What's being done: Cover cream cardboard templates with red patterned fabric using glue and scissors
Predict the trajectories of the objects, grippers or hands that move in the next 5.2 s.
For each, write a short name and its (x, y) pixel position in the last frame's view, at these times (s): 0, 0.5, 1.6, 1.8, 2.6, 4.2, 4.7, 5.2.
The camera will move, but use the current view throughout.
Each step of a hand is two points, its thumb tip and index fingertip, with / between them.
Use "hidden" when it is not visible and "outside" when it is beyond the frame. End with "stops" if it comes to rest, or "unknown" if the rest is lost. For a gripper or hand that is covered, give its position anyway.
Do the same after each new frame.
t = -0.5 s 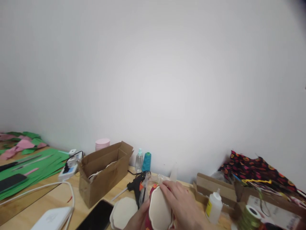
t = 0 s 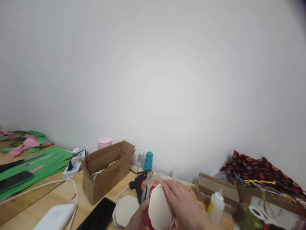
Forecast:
cream template with red patterned fabric and lattice front: (159, 207) (163, 208) (141, 189) (145, 192) (157, 206) (171, 228) (171, 224) hidden
thin cream scalloped outline frame: (161, 208) (164, 209) outside outside hidden outside stops
right hand: outside/(158, 184) outside/(161, 186) outside outside (186, 218)/(181, 202) (177, 221)/(171, 214) (177, 213)/(171, 205) (179, 215)/(177, 198)

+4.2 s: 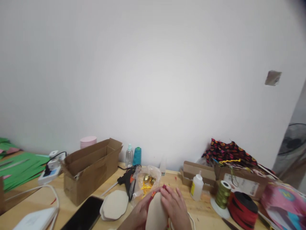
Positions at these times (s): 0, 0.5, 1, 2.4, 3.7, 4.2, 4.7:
cream template with red patterned fabric and lattice front: (157, 211) (157, 208) hidden (160, 203) (159, 206) (159, 204) hidden
thin cream scalloped outline frame: (185, 223) (185, 223) (185, 223) (162, 205) (159, 206) (159, 204) (187, 212)
right hand: (163, 205)/(157, 200) (163, 197)/(157, 192) (165, 199)/(163, 185) (165, 206)/(158, 198) (164, 198)/(157, 186) (165, 199)/(158, 188) (192, 229)/(182, 200)

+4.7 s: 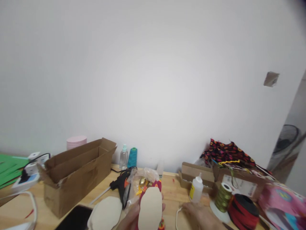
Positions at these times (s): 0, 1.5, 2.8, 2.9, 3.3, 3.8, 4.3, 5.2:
cream template with red patterned fabric and lattice front: hidden (163, 215) (159, 205) (159, 204) (160, 205) (160, 204) (159, 203) (162, 204)
thin cream scalloped outline frame: (186, 218) (191, 227) stops
right hand: outside/(180, 205) (164, 207)/(161, 193) (168, 205)/(165, 207) (169, 203)/(166, 198) (159, 227)/(165, 188) (161, 227)/(166, 189) (159, 223)/(165, 189) (168, 207)/(164, 211)

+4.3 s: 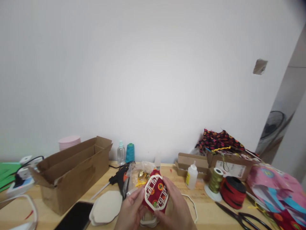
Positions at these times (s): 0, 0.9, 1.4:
cream template with red patterned fabric and lattice front: (156, 192) (159, 193) (158, 200)
left hand: (146, 190)/(150, 184) (156, 200)/(147, 178) (157, 202)/(155, 183)
right hand: (158, 210)/(162, 180) (165, 195)/(161, 199) (164, 207)/(158, 193)

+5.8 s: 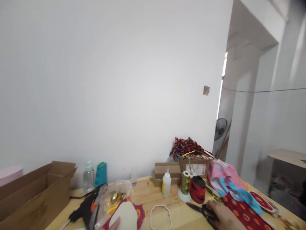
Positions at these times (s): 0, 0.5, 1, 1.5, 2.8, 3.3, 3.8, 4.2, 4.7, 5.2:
cream template with red patterned fabric and lattice front: hidden hidden (123, 228) outside outside outside outside outside outside outside
black scissors: (204, 211) (180, 211) (147, 212) (147, 223) (153, 220) (152, 220) (152, 219) (152, 218) (153, 217) (149, 212)

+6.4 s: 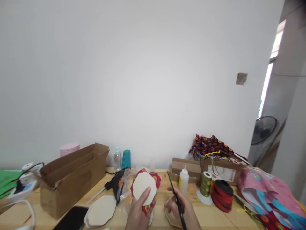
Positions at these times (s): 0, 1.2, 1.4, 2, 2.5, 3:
cream template with red patterned fabric and lattice front: (144, 188) (147, 195) (146, 195) (150, 192) (151, 192) (156, 198)
black scissors: hidden (166, 207) (166, 205) (210, 218) (204, 214) (204, 215)
left hand: (150, 188)/(144, 180) (153, 196)/(151, 192) (153, 197)/(150, 189) (150, 193)/(150, 185) (154, 197)/(151, 185) (159, 202)/(156, 187)

